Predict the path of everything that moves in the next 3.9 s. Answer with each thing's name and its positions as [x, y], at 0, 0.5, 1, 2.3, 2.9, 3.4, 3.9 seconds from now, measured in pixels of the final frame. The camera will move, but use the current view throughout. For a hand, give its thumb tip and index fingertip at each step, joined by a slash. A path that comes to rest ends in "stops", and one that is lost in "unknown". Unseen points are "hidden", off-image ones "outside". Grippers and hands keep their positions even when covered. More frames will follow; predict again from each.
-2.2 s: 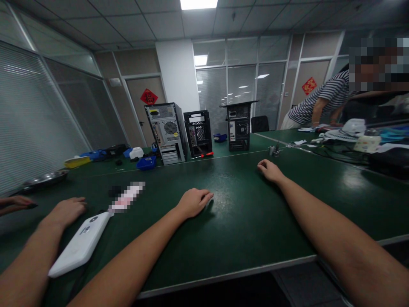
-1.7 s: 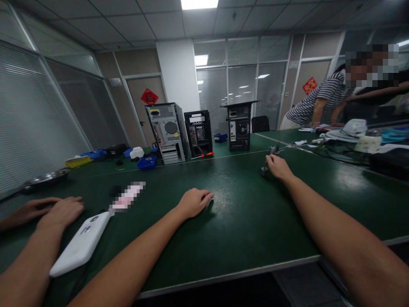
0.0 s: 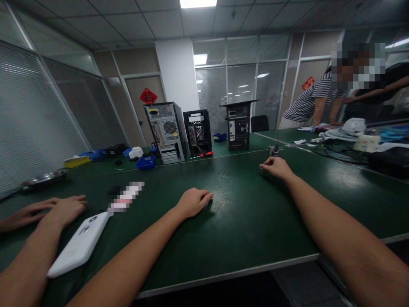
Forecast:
small metal part: [262, 170] [263, 171] [263, 171] [215, 193] [216, 193] [216, 194] hidden
left hand: [213, 195]/[209, 203] [213, 195]/[210, 202] [213, 195]/[211, 202] [212, 194]/[209, 197] [210, 194]/[210, 194] [213, 195]/[210, 200] [213, 194]/[206, 204]
right hand: [261, 167]/[264, 167] [262, 168]/[263, 167] [259, 168]/[264, 168] [215, 199]/[210, 192] [221, 183]/[213, 172] [213, 198]/[211, 193] [220, 182]/[219, 182]

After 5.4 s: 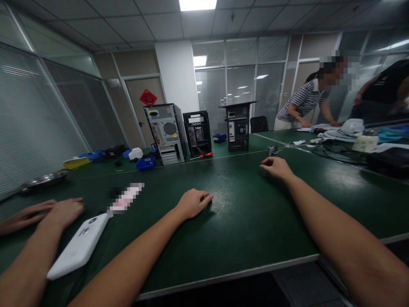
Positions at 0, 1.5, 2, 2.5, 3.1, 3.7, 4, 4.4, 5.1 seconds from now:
small metal part: [263, 170] [264, 173] [264, 172] [246, 180] [216, 193] [219, 191] [222, 189] [215, 195] [249, 177]
right hand: [262, 166]/[262, 165] [263, 168]/[263, 169] [261, 167]/[263, 169] [251, 171]/[246, 172] [215, 199]/[205, 189] [220, 186]/[212, 180] [218, 191]/[211, 185] [213, 199]/[211, 196] [261, 166]/[260, 166]

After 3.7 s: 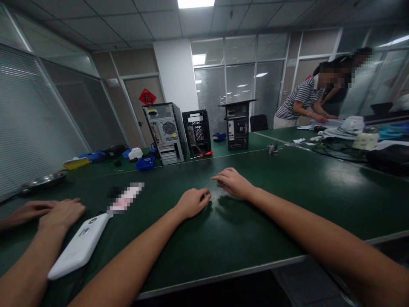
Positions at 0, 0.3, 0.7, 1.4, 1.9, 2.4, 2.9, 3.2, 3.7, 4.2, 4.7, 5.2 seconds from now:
small metal part: [219, 190] [221, 189] [214, 195] [249, 176] [266, 167] [264, 166] [266, 167] [265, 167] [264, 167] [264, 169] [264, 170] [259, 168]
right hand: [219, 185]/[211, 180] [217, 190]/[210, 184] [212, 198]/[210, 195] [261, 164]/[259, 165] [269, 154]/[267, 158] [264, 165]/[262, 162] [266, 164]/[264, 161] [265, 164]/[265, 162] [262, 164]/[263, 163] [262, 166]/[265, 165] [263, 166]/[262, 164] [255, 170]/[250, 163]

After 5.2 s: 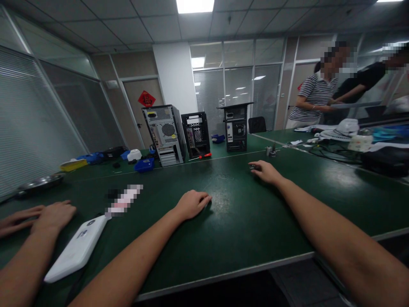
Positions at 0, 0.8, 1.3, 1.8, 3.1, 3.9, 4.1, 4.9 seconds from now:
small metal part: [257, 169] [214, 194] [213, 193] [211, 191] [266, 169] stops
right hand: [253, 171]/[248, 165] [215, 198]/[206, 194] [218, 190]/[208, 180] [211, 194]/[209, 191] [266, 163]/[265, 161] [263, 167]/[263, 167] stops

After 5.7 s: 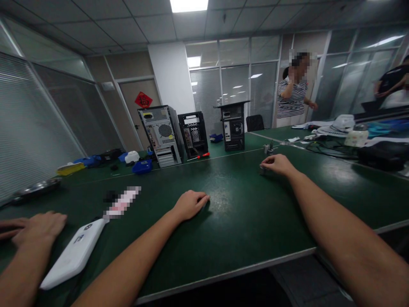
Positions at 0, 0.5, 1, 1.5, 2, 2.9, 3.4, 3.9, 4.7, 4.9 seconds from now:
small metal part: [263, 170] [261, 170] [263, 171] [263, 170] [262, 171] [260, 170] [257, 168] [242, 172] [210, 193] [213, 191]
right hand: [262, 166]/[262, 165] [260, 165]/[262, 164] [266, 162]/[265, 161] [265, 166]/[264, 165] [261, 168]/[264, 168] [259, 172]/[257, 167] [257, 173]/[253, 164] [239, 177]/[234, 168] [212, 198]/[202, 191] [214, 192]/[204, 187]

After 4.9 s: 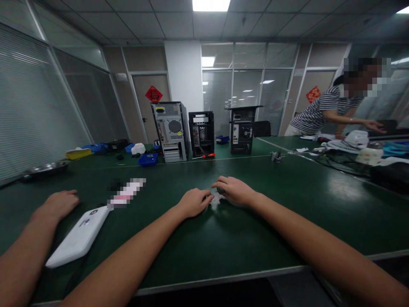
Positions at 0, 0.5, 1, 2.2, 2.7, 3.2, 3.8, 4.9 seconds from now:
small metal part: [220, 192] [216, 192] [220, 197] hidden [267, 174] [266, 172] [264, 172] [257, 174]
right hand: [222, 193]/[212, 187] [219, 200]/[209, 190] [215, 203]/[215, 197] [261, 171]/[260, 172] [272, 163]/[268, 166] [267, 167]/[265, 164] [265, 170]/[263, 168] [254, 174]/[252, 169]

